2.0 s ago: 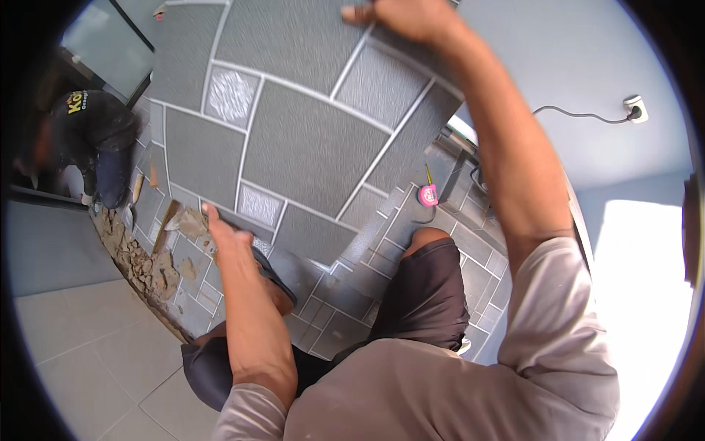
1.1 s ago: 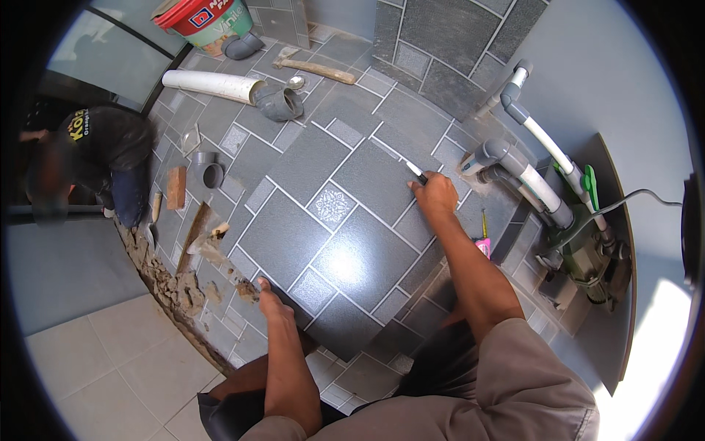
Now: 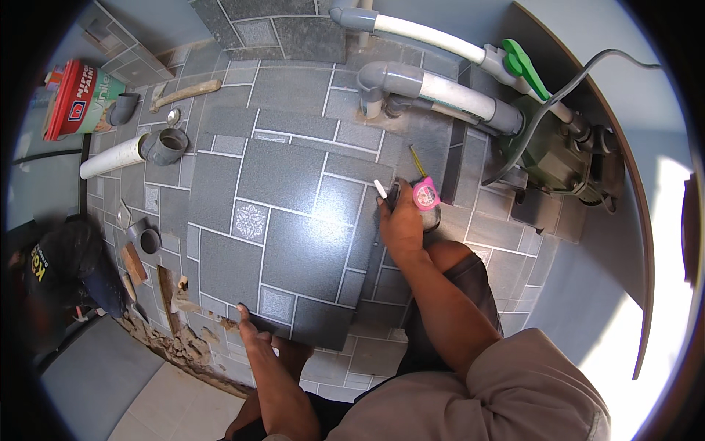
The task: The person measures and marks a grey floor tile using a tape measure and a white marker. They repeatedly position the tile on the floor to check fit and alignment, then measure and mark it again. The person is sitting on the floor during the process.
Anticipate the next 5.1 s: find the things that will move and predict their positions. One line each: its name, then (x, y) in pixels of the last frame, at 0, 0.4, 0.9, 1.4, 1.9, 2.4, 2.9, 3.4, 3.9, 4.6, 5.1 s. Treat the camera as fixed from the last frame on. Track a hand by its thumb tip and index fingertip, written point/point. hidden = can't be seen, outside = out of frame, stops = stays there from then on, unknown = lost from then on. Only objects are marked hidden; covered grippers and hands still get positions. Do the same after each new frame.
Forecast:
white and black marker: (383, 193) (394, 181) (402, 182) (397, 189) (396, 189) (404, 189) (405, 188) (400, 190) (406, 190) (229, 114) (225, 117)
left hand: (238, 303)/(254, 307) (241, 305)/(258, 303) (247, 306)/(263, 303) (246, 305)/(261, 302) (249, 309)/(265, 303) (252, 307)/(262, 303) (251, 308)/(261, 303) (249, 309)/(264, 303) (249, 308)/(263, 302) (261, 303)/(250, 316) (257, 304)/(253, 317)
right hand: (383, 202)/(401, 184) (378, 195)/(396, 168) (386, 196)/(404, 171) (388, 199)/(398, 197) (390, 200)/(399, 200) (393, 201)/(402, 201) (394, 201)/(402, 202) (391, 201)/(400, 208) (394, 202)/(401, 205) (219, 115)/(220, 117) (217, 123)/(218, 123)

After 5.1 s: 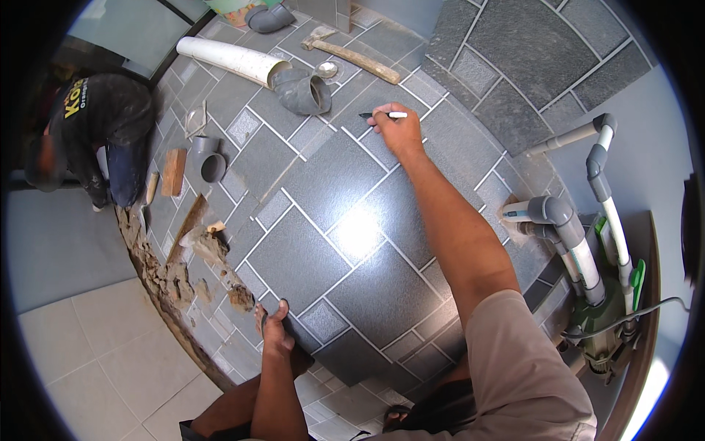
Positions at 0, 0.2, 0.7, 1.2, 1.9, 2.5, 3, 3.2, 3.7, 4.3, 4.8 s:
large grey patterned floor tile: (358, 248) (363, 245) (358, 247) (359, 252) (363, 250) (366, 249) (373, 247) (368, 249) (350, 251) hidden hidden
white and black marker: (386, 115) (392, 113) (440, 161) (500, 231) (522, 262) (453, 172) (451, 136) (445, 199) (443, 207) outside hidden
left hand: (283, 300)/(263, 304) (284, 300)/(260, 302) (281, 298)/(258, 304) (279, 295)/(261, 301) (280, 293)/(265, 298) (281, 297)/(262, 302) (271, 296)/(265, 302) (262, 303)/(262, 304) (238, 306)/(251, 306) (168, 194)/(208, 186) (148, 199)/(165, 174)
right hand: (375, 114)/(373, 115) (381, 115)/(380, 115) (432, 164)/(432, 164) (492, 233)/(490, 233) (514, 265)/(516, 263) (450, 184)/(459, 180) (447, 148)/(453, 152) (455, 211)/(456, 205) (437, 215)/(452, 213) unknown

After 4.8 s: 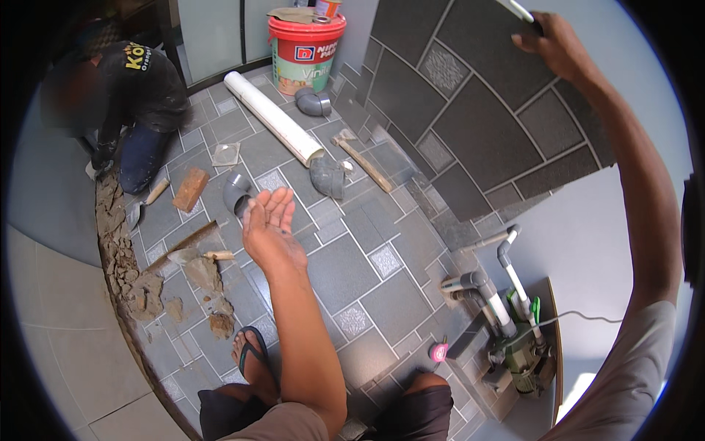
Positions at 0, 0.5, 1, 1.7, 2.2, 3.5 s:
large grey patterned floor tile: (485, 99) (447, 121) (445, 156) (464, 163) (484, 169) (488, 175)
white and black marker: (527, 17) (497, 92) (504, 110) (502, 116) (559, 198) hidden
left hand: (246, 204)/(260, 194) (258, 202)/(268, 199) (249, 208)/(258, 205) (250, 215)/(260, 209) (415, 187)/(412, 181) (480, 138)/(500, 110)
right hand: (512, 38)/(525, 35) (490, 103)/(498, 98) (496, 116)/(502, 104) (513, 125)/(511, 124) (545, 198)/(543, 201) (530, 158)/(534, 171)

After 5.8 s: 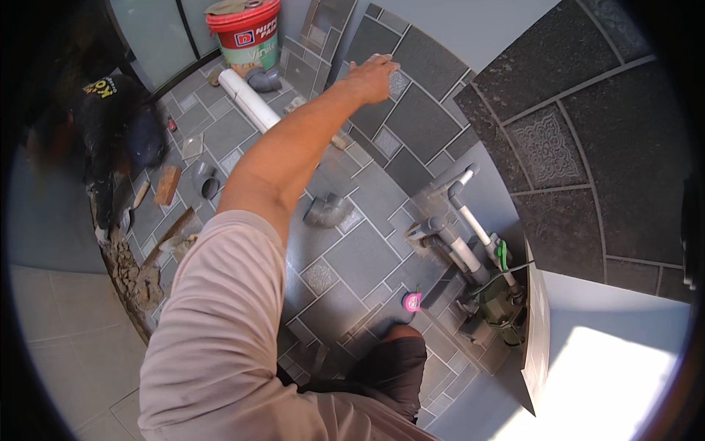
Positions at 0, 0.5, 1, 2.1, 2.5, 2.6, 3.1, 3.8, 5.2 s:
large grey patterned floor tile: (410, 101) (433, 101) stops
smaller dusty grey cut tile: hidden hidden (482, 264) (435, 224) (410, 281) (414, 279) (394, 306) (364, 327) (346, 297)
white and black marker: hidden hidden hidden (572, 213) (488, 279) (486, 284) (470, 313) (437, 336) (413, 308)
left hand: (382, 89)/(396, 67) (151, 318)/(152, 311) (121, 404)/(103, 278) (338, 214)/(343, 240) (338, 272)/(344, 292) (341, 272)/(346, 291) (330, 279)/(336, 299) (306, 290)/(302, 313) (289, 261)/(273, 271)

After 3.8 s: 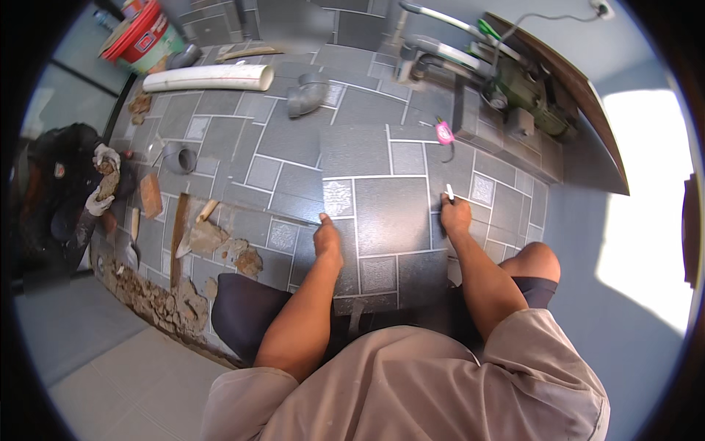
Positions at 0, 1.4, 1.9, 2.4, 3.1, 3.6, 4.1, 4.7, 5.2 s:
smaller dusty grey cut tile: (383, 215) (354, 196) (361, 193) (346, 186) (354, 190) (351, 189) (361, 179) (357, 181) (388, 218)
white and black marker: (451, 195) (420, 176) (427, 165) (404, 156) (435, 155) (587, 343) (399, 403) (421, 385) (439, 368)
pink and teal tape measure: (444, 133) (444, 133) (444, 133) (444, 133) (437, 163) (564, 346) (392, 395) hidden hidden
left hand: (321, 214)/(330, 229) (295, 198)/(289, 210) (305, 199)/(300, 209) (298, 198)/(298, 207) (327, 185)/(320, 162) (343, 167)/(322, 156) (324, 159)/(320, 158) (321, 172)/(313, 162) (415, 166)/(398, 171)
right hand: (443, 195)/(447, 200) (409, 182)/(412, 184) (415, 173)/(419, 173) (411, 167)/(410, 168) (435, 168)/(442, 159) (582, 338)/(567, 328) (409, 395)/(398, 385) (398, 384)/(389, 378) (434, 365)/(427, 360)

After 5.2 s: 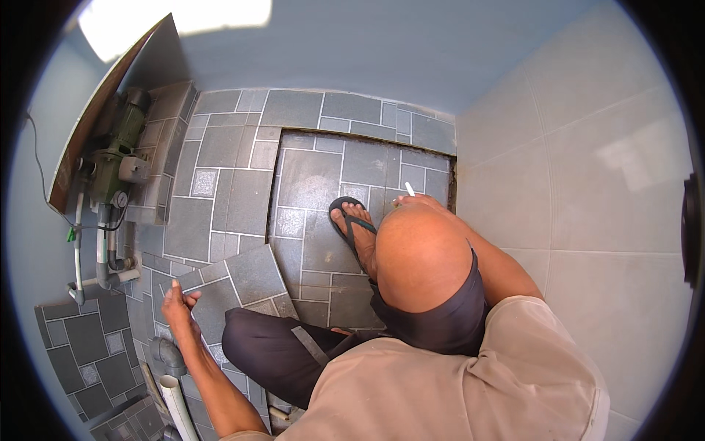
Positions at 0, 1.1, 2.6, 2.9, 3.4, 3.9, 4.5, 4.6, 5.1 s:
white and black marker: (410, 191) (374, 205) (365, 107) (386, 78) (503, 103) (478, 108) (334, 85) (322, 84) (304, 79)
pink and teal tape measure: hidden (377, 215) (395, 103) (430, 89) (512, 116) (490, 118) (350, 75) (337, 73) (314, 67)
left hand: (178, 279)/(185, 294) (314, 212)/(314, 214) (263, 241)/(247, 247) (263, 247)/(245, 247) (253, 268)/(235, 273) (263, 257)/(246, 266) (271, 249)/(253, 262) (273, 250)/(256, 262) (277, 242)/(264, 254)
right hand: (402, 202)/(402, 205) (380, 229)/(371, 218) (393, 114)/(385, 102) (418, 101)/(421, 93) (503, 126)/(500, 113) (488, 126)/(486, 119) (354, 75)/(353, 73) (342, 73)/(340, 71) (322, 72)/(314, 65)

